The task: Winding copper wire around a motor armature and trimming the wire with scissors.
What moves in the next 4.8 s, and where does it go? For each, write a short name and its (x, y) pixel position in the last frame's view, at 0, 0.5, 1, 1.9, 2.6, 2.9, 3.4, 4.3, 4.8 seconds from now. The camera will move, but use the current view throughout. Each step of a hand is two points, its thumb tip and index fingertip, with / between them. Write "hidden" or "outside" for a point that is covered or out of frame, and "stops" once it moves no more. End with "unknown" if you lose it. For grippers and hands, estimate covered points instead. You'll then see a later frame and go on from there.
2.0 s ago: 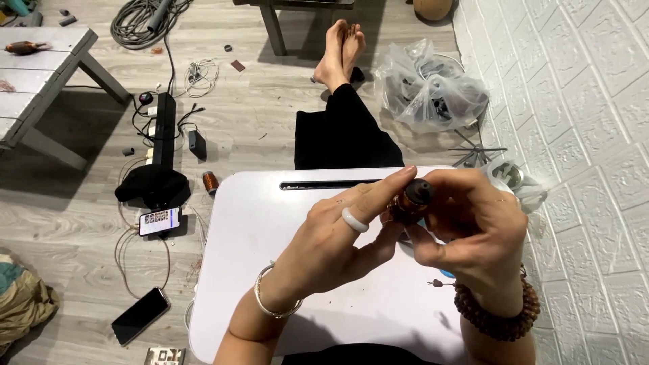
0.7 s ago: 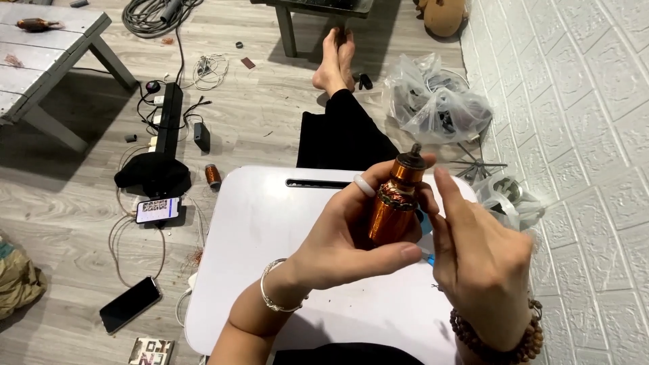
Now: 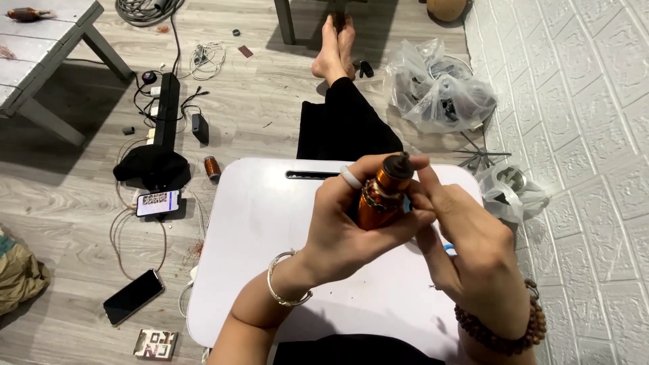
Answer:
copper-wound motor armature: (383, 196) (331, 180) (368, 185) (409, 213) (422, 219) (425, 220) (425, 221) (408, 205) (407, 200)
left hand: (426, 226)/(420, 160) (376, 199)/(370, 157) (353, 179)/(393, 141) (385, 183)/(430, 167) (405, 229)/(448, 184) (410, 240)/(453, 185) (408, 241)/(453, 183) (386, 200)/(429, 156) (384, 194)/(421, 151)
right hand: (412, 227)/(420, 163) (430, 215)/(427, 203) (434, 223)/(426, 215) (458, 259)/(451, 249) (460, 259)/(455, 257) (454, 258)/(448, 250) (451, 256)/(446, 247) (431, 228)/(442, 216) (444, 240)/(440, 224)

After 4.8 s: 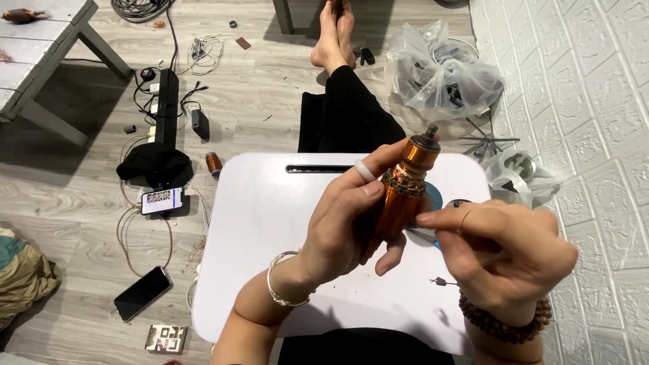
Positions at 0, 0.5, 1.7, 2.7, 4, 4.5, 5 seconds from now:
copper-wound motor armature: (402, 193) (408, 198) (419, 205) (400, 197) (420, 206) (414, 196) (410, 193)
left hand: (377, 187)/(416, 140) (388, 202)/(428, 144) (397, 206)/(439, 160) (382, 191)/(425, 149) (401, 205)/(446, 167) (394, 204)/(435, 154) (390, 197)/(429, 147)
right hand: (442, 232)/(437, 216) (437, 219)/(451, 205) (434, 234)/(446, 182) (461, 202)/(449, 194) (438, 237)/(435, 234) (421, 215)/(440, 202) (412, 204)/(423, 200)

